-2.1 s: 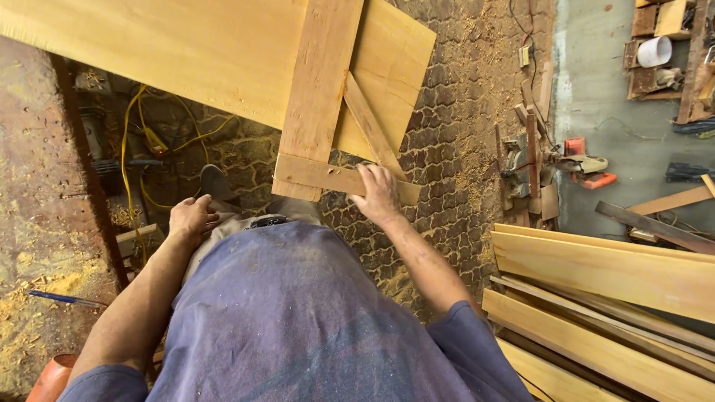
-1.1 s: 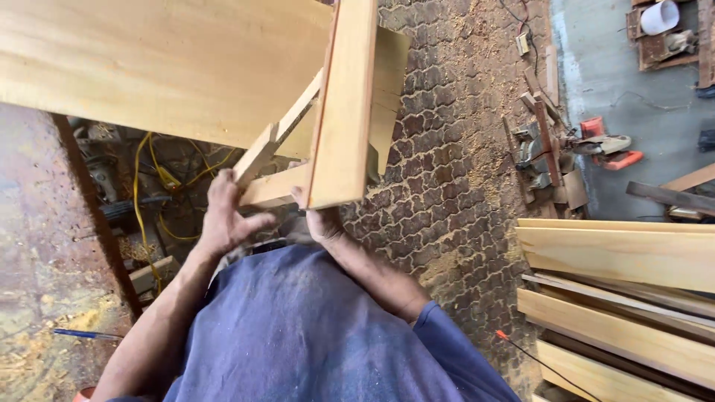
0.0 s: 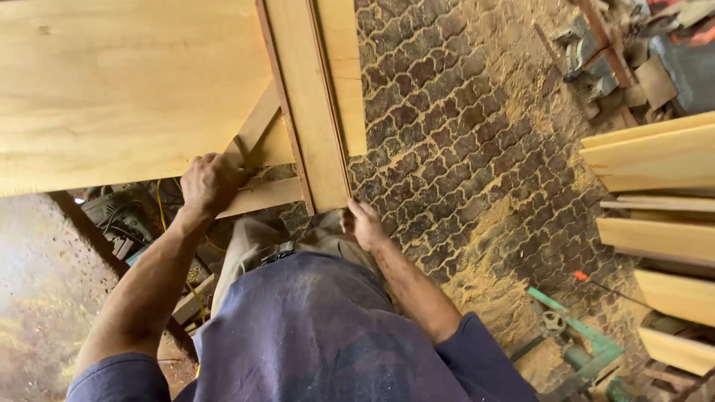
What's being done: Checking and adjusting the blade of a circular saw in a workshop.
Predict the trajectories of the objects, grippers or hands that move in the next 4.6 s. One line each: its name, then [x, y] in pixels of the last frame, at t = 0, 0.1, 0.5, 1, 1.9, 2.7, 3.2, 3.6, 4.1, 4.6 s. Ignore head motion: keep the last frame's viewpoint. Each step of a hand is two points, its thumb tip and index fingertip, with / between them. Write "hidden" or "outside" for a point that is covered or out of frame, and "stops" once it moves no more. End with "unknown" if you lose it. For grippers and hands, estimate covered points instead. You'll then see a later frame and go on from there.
wooden saw guide with diagonal brace: [306, 95] [305, 95] [296, 94] hidden hidden [284, 90] [293, 69] [297, 78] [296, 95] [295, 94]
orange and silver circular saw: outside outside outside outside [342, 363] [340, 350] [339, 339] [367, 289] [326, 248] [308, 229]
left hand: [243, 166]/[227, 169] [236, 158]/[218, 163] [228, 158]/[217, 149] [197, 213]/[192, 196] [252, 227]/[251, 204] [235, 157]/[228, 136] [229, 134]/[222, 132] [228, 138]/[216, 136] [223, 145]/[212, 131] [222, 148]/[212, 129]
right hand: [352, 200]/[350, 200] [338, 193]/[339, 199] [336, 201]/[334, 202] [307, 241]/[317, 235] [347, 346]/[349, 350] unknown

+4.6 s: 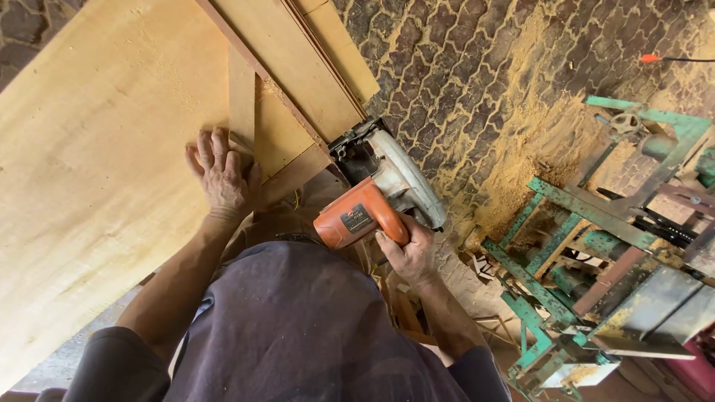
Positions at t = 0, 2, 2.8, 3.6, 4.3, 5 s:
wooden saw guide with diagonal brace: [287, 61] hidden [267, 37] [254, 38] [260, 45] [255, 35]
orange and silver circular saw: [378, 192] [361, 160] [359, 158] [351, 157] [343, 153] [318, 126]
right hand: [380, 234]/[385, 217] [366, 207]/[374, 197] [361, 207]/[369, 202] [352, 209]/[362, 195] [348, 203]/[360, 199] [325, 180]/[336, 174]

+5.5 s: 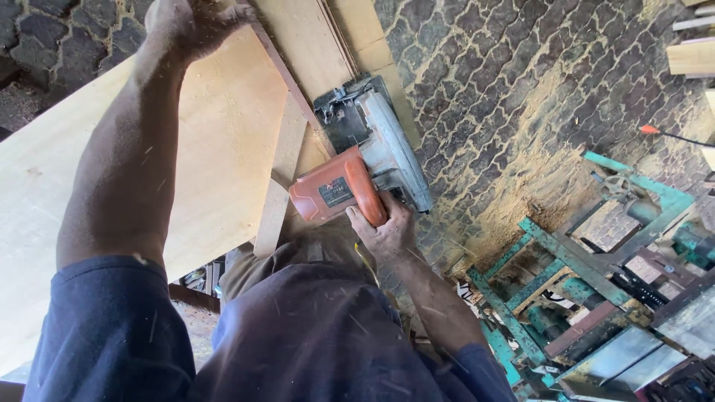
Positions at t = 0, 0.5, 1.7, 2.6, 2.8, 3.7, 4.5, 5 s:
wooden saw guide with diagonal brace: [313, 67] [305, 49] [296, 68] [276, 58] [276, 54] [266, 30] [343, 152] [328, 128]
orange and silver circular saw: [361, 159] [347, 142] [321, 97] [293, 60] [288, 54] [261, 26] outside outside
left hand: [250, 19]/outside [254, 19]/outside [245, 15]/[213, 14] outside outside outside/[199, 9] outside outside
right hand: [350, 211]/[363, 199] [338, 196]/[352, 185] [303, 149]/[322, 144] [280, 121]/[299, 114] [275, 116]/[296, 111] [249, 88]/[269, 78] [224, 57]/[240, 37] [211, 29]/[236, 13]

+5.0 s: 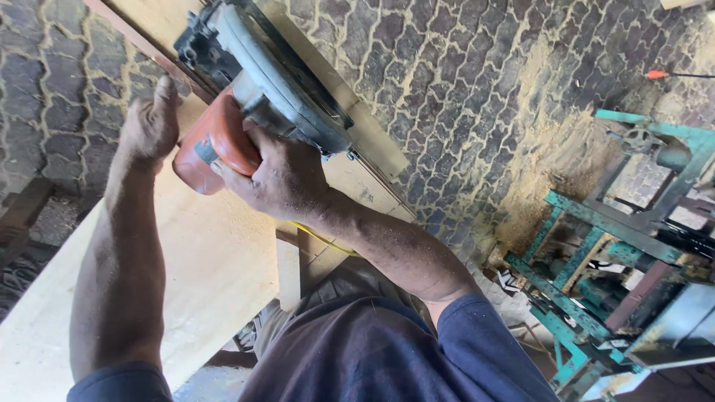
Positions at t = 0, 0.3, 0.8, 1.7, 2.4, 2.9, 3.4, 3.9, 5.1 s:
wooden saw guide with diagonal brace: [335, 184] [336, 183] [325, 172] [325, 166] stops
orange and silver circular saw: [251, 98] [248, 94] [244, 80] [277, 78] [518, 261] [549, 293] [529, 292] [572, 315] [529, 346]
left hand: [165, 80]/[178, 111] [162, 82]/[182, 119] [132, 72]/[194, 90] [62, 115]/[93, 104] [338, 251]/[333, 241] [497, 318]/[503, 304] [502, 352]/[506, 321] outside/[521, 353] outside/[465, 385]
right hand: [219, 165]/[236, 143] [212, 160]/[231, 138] [196, 141]/[221, 118] [244, 134]/[255, 103] [524, 308]/[525, 302] [569, 357]/[564, 339] [587, 346]/[555, 313] [636, 392]/[614, 333] [528, 379]/[535, 355]

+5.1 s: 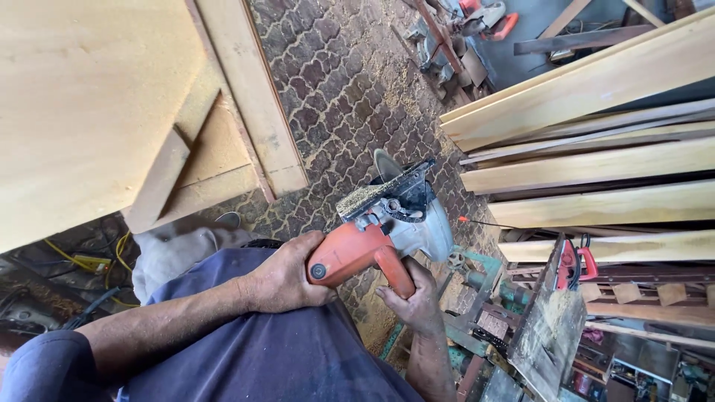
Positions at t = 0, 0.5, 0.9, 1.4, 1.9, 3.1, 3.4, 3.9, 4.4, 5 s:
orange and silver circular saw: [385, 227] [346, 203] [318, 184] [265, 143] [229, 128] [264, 131] [280, 135] [248, 141] [89, 145] [0, 110]
left hand: [330, 296]/[330, 256] [272, 284]/[273, 244] [244, 275]/[245, 220] [207, 257]/[194, 203] [181, 243]/[166, 191] [254, 221]/[235, 189] [279, 221]/[260, 188] [246, 230]/[232, 195] [47, 199]/[120, 183] outside
right hand: [380, 291]/[388, 266] [347, 270]/[359, 245] [331, 253]/[342, 220] [300, 216]/[303, 178] [279, 200]/[282, 170] [307, 185]/[302, 161] [324, 186]/[319, 164] [295, 194]/[293, 173] [110, 161]/[111, 158] outside

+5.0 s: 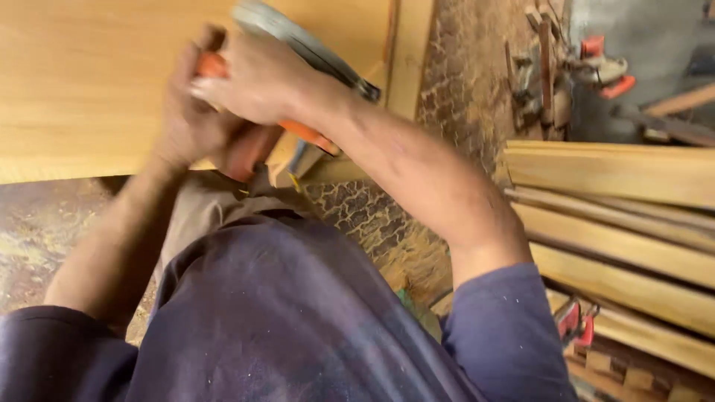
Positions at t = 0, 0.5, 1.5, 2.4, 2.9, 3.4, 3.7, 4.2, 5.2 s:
orange and silver circular saw: [285, 95] [257, 88] [166, 62] [202, 64] [210, 59] [214, 56] [246, 51] [326, 93] [352, 105]
left hand: [249, 99]/[213, 34] [233, 74]/[207, 24] [134, 102]/[113, 95] [200, 123]/[178, 108] [204, 126]/[191, 112] [215, 121]/[209, 111] [233, 117]/[233, 100] [332, 175]/[334, 165] [352, 181]/[339, 157]
right hand: [198, 90]/[241, 105] [179, 53]/[223, 44] [180, 137]/[198, 127] [298, 75]/[301, 95] [277, 97]/[306, 89] [275, 57]/[300, 84] [319, 40]/[339, 80] [368, 154]/[384, 132] [392, 186]/[395, 177]

